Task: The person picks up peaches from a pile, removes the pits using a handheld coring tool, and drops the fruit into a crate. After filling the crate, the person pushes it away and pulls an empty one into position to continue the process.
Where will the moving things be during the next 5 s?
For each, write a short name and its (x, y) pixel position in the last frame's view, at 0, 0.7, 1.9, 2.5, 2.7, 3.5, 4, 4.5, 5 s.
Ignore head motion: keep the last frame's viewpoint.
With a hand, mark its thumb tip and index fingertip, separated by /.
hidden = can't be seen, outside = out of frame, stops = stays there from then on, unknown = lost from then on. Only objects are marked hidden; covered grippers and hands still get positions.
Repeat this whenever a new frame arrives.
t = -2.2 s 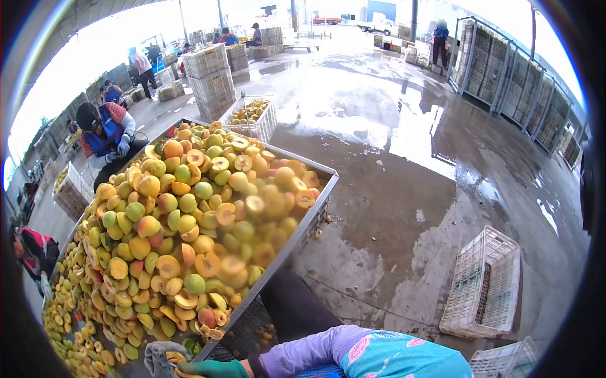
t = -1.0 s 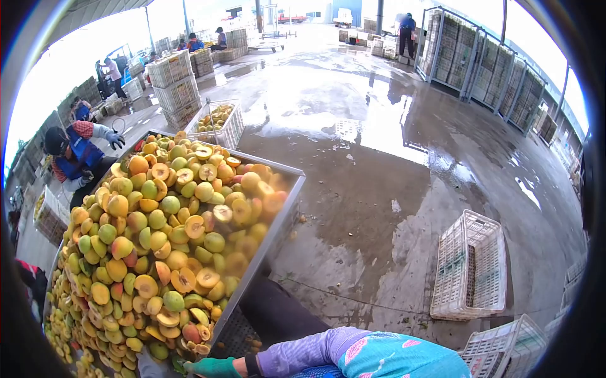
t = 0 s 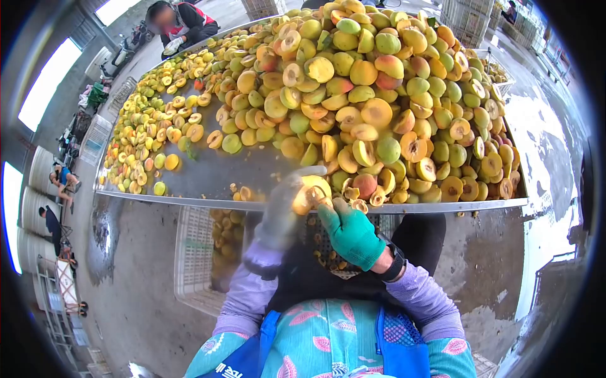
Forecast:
wooden-handled coring tool: (325, 205) (328, 204) (325, 216) (331, 243) (334, 237) (329, 243) (344, 232) (327, 210) (326, 209)
yellow-orange peach half: (312, 194) (315, 186) (323, 187) (331, 188) (335, 184) (222, 219) hidden hidden hidden
green-skinned peach half: hidden hidden hidden hidden hidden hidden (312, 165) (310, 197) (315, 196)
left hand: (302, 180)/(317, 170) (311, 183)/(313, 168) (307, 168)/(317, 170) (331, 164)/(332, 172) (328, 160)/(334, 166) (212, 203)/(216, 200) (303, 165)/(309, 149) (294, 177)/(320, 174) (297, 180)/(315, 172)
right hand: (322, 214)/(328, 215) (324, 209)/(320, 217) (321, 203)/(310, 219) (325, 198)/(314, 221) (334, 195)/(324, 221) (324, 219)/(325, 239) (341, 203)/(332, 220) (323, 213)/(323, 215) (323, 213)/(323, 217)

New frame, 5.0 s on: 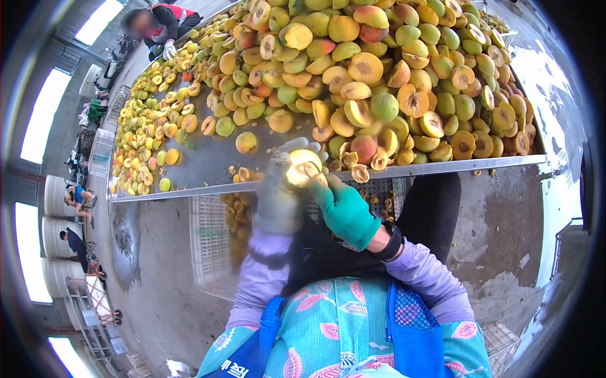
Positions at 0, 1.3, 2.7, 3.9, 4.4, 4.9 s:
wooden-handled coring tool: (319, 180) (323, 212) (309, 178) (336, 208) (309, 164) (309, 176)
yellow peach half with blush: (246, 143) (246, 143) (298, 167) hidden hidden hidden
golden peach half: (280, 120) (280, 120) (280, 120) (280, 120) (280, 146) (302, 160)
left hand: (279, 153)/(301, 141) (299, 141)/(324, 159) (285, 150)/(301, 149) (236, 157)/(231, 153) (289, 141)/(287, 132) (281, 145)/(297, 140)
right hand: (315, 185)/(318, 189) (318, 177)/(312, 205) (305, 182)/(308, 190) (334, 173)/(324, 195) (305, 174)/(311, 174) (301, 182)/(310, 186)

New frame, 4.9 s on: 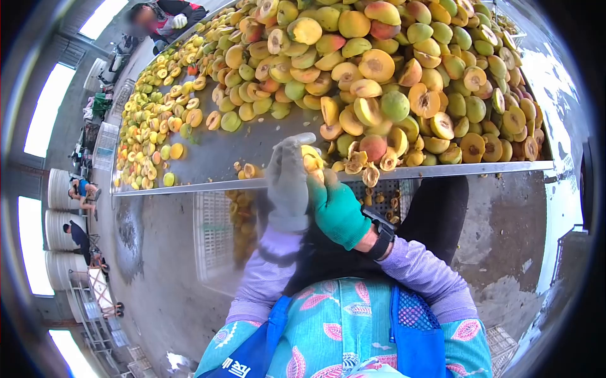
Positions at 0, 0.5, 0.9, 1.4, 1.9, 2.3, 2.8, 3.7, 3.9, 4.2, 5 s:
wooden-handled coring tool: (317, 176) (326, 212) (335, 202) (338, 211) (339, 219) (376, 173) (351, 154) (331, 173) (328, 171) (332, 175) (341, 207)
golden peach half: (311, 160) (326, 158) (334, 155) (337, 162) (322, 161) hidden hidden hidden hidden hidden hidden
pale yellow peach half: hidden hidden hidden hidden hidden hidden hidden (298, 151) (313, 160) (321, 166) (341, 157)
left hand: (289, 144)/(305, 138) (323, 140)/(329, 137) (327, 135)/(336, 135) (334, 154)/(337, 154) (300, 137)/(323, 136) (254, 162)/(251, 155) (341, 180)/(339, 163) (289, 145)/(299, 133) (295, 145)/(316, 138) (309, 157)/(315, 147) (335, 133)/(344, 138)
right hand: (309, 182)/(317, 186) (322, 166)/(304, 187) (325, 167)/(316, 183) (327, 170)/(325, 198) (323, 182)/(332, 215) (365, 186)/(370, 188) (345, 172)/(349, 166) (329, 182)/(335, 181) (326, 180)/(339, 184) (330, 184)/(341, 190) (332, 170)/(324, 195)

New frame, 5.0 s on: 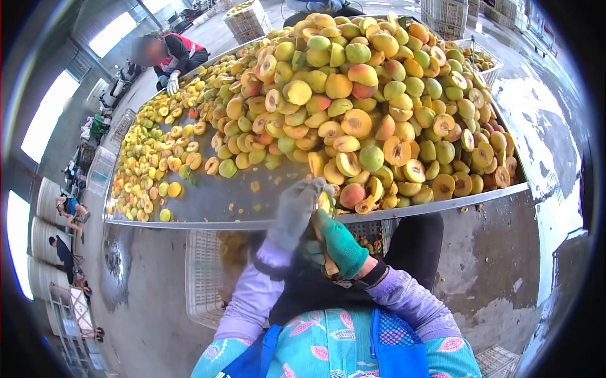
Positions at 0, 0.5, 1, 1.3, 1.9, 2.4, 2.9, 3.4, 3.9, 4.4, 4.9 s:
wooden-handled coring tool: (324, 243) (302, 261) (361, 222) (315, 221) (322, 219) (323, 223) (324, 220) (322, 240) (317, 242) (344, 242) (316, 209)
pale yellow peach half: (324, 202) (257, 225) hidden hidden hidden hidden hidden hidden hidden hidden hidden
yellow-orange peach half: hidden hidden (315, 168) (304, 209) (315, 210) (312, 212) (316, 208) (321, 207) (303, 205) hidden hidden
orange peach half: (316, 179) (316, 179) (316, 179) (316, 179) (316, 179) (316, 179) (316, 179) (316, 179) (316, 179) (313, 185) (310, 192)
left hand: (319, 183)/(326, 187) (234, 211)/(253, 208) (312, 172)/(316, 159) (301, 199)/(304, 190) (301, 198)/(311, 192) (303, 200)/(310, 196) (301, 197)/(309, 188) (313, 190)/(322, 191) (287, 183)/(309, 188) (317, 179)/(308, 163) (306, 192)/(313, 186)
right hand: (317, 213)/(310, 233) (292, 233)/(285, 257) (366, 211)/(349, 218) (313, 226)/(322, 228) (318, 227)/(322, 224) (320, 233)/(329, 231) (320, 225)/(318, 231) (318, 225)/(311, 228) (318, 216)/(308, 238) (343, 216)/(334, 226) (316, 216)/(326, 216)

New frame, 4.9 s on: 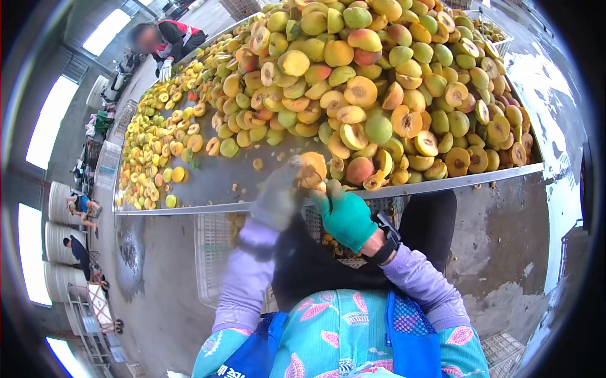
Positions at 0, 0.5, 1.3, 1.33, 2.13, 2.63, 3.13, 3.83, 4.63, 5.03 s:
wooden-handled coring tool: (319, 187) (322, 192) (327, 202) (328, 201) (304, 244) (362, 226) (325, 193) (327, 231) (370, 191) (339, 209)
orange peach half: (312, 169) (318, 178) (326, 180) (328, 180) (278, 195) hidden hidden hidden hidden hidden
yellow-orange peach half: (339, 145) (339, 145) (339, 145) (339, 145) (339, 145) (329, 161) (317, 180) (324, 185) hidden hidden
yellow-green peach half: (354, 136) (354, 136) (354, 136) (354, 136) (354, 136) (354, 136) (354, 136) (354, 136) (334, 143) (320, 176)
left hand: (307, 170)/(315, 162) (299, 166)/(314, 165) (314, 163)/(324, 165) (316, 162)/(327, 166) (257, 179)/(285, 183) (344, 153)/(329, 130) (300, 163)/(310, 160) (316, 162)/(327, 165) (338, 153)/(332, 135) (313, 171)/(315, 159)
right hand: (319, 195)/(330, 195) (317, 199)/(326, 199) (319, 203)/(316, 202) (320, 204)/(315, 204) (301, 212)/(296, 240) (352, 208)/(347, 200) (320, 200)/(328, 204) (325, 195)/(312, 220) (366, 180)/(362, 183) (333, 184)/(332, 200)

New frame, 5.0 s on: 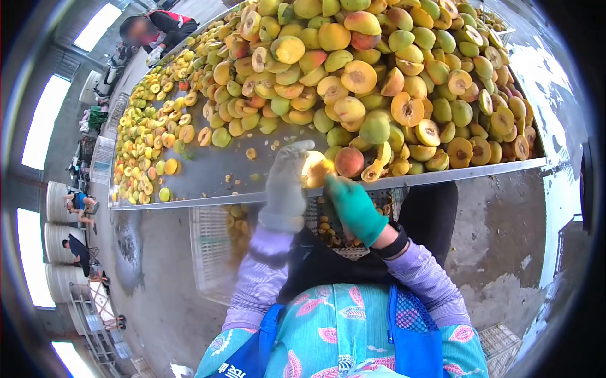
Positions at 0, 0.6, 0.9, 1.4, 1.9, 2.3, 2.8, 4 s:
wooden-handled coring tool: (336, 203) (315, 195) (325, 215) (356, 218) (333, 177) (325, 187) (304, 233) (306, 194)
golden peach half: (348, 109) (348, 109) (348, 109) (353, 109) (324, 163) (321, 174) (283, 188) hidden
left hand: (308, 163)/(309, 149) (302, 158)/(315, 159) (306, 148)/(325, 154) (336, 122)/(342, 100) (309, 146)/(321, 140) (308, 154)/(323, 154) (267, 168)/(293, 168) (285, 168)/(289, 157)
right hand: (329, 177)/(329, 193) (308, 200)/(312, 201) (321, 183)/(309, 209) (354, 189)/(339, 201) (327, 183)/(331, 190) (318, 195)/(318, 201) (301, 203)/(299, 236) (300, 200)/(311, 204)

